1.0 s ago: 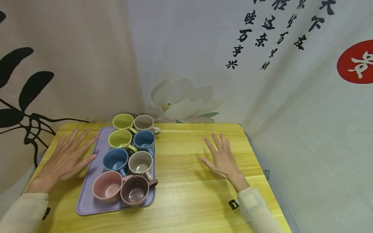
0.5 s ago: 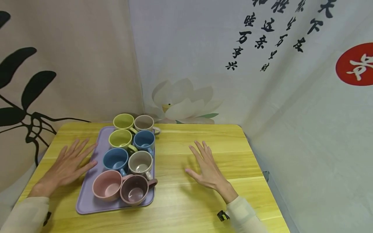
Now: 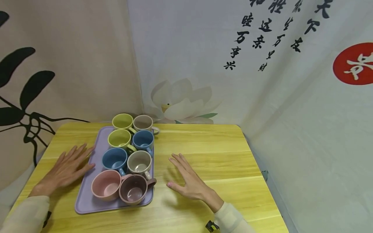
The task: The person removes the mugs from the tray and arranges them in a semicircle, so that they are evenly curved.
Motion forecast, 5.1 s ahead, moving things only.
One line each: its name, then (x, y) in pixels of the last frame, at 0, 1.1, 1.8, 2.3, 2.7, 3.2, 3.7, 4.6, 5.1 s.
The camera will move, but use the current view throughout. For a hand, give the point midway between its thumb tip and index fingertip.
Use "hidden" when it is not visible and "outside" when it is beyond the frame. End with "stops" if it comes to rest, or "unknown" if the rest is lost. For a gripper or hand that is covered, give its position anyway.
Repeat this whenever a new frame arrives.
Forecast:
dark mauve mug: (133, 190) (133, 190) (136, 190) (136, 190) (140, 192) (156, 191) (178, 176) (211, 153) (230, 153)
right hand: (165, 170) (150, 187) (149, 188) (150, 191) (155, 193) (170, 192) (189, 181) (214, 166) (224, 166)

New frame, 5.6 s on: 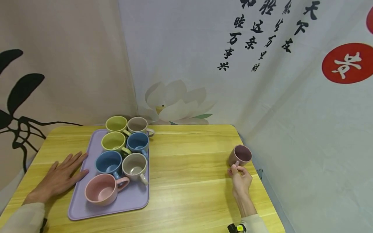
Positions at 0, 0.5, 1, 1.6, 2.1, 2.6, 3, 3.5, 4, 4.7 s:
dark mauve mug: (240, 157) (246, 160) stops
right hand: (229, 166) (233, 167) (233, 167) (235, 166) (225, 163) (198, 160) (177, 164) (158, 171) (144, 177) (138, 180)

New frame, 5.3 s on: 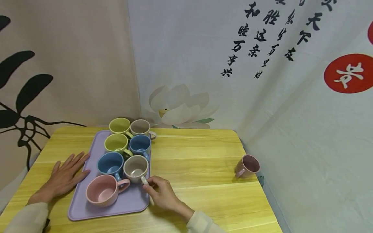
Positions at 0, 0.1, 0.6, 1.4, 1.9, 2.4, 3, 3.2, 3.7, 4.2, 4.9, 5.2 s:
off-white mug: (136, 169) (136, 169) (136, 169) (138, 170) (142, 174) (154, 173) (172, 166) (177, 162) (187, 157) (196, 154) (209, 150) (216, 149)
right hand: (140, 185) (140, 186) (140, 186) (142, 187) (148, 192) (160, 191) (173, 184) (177, 181) (184, 175) (192, 170) (203, 165) (207, 163)

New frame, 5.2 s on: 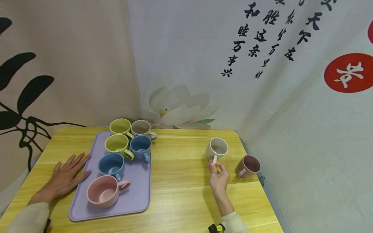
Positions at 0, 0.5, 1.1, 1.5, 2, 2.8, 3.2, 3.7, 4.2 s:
off-white mug: (217, 150) (225, 151) (232, 152) (235, 152) (236, 151) stops
right hand: (208, 163) (213, 162) (219, 161) (222, 160) (222, 158) (225, 157) stops

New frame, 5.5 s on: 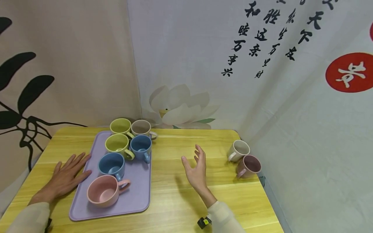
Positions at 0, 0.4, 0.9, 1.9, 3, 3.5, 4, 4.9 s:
blue mug: (140, 147) (140, 147) (140, 147) (140, 147) (141, 147) (143, 147) (145, 146) (158, 145)
right hand: (186, 151) (169, 154) (152, 159) (141, 161) (142, 161) (144, 161) (146, 162) (160, 161)

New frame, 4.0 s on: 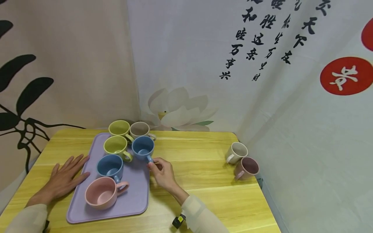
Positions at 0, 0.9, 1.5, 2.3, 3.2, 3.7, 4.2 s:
blue mug: (143, 148) (157, 147) (173, 143) (186, 143) (201, 141) (209, 140) (216, 140)
right hand: (145, 164) (158, 162) (172, 159) (185, 158) (197, 155) (204, 152) (209, 151)

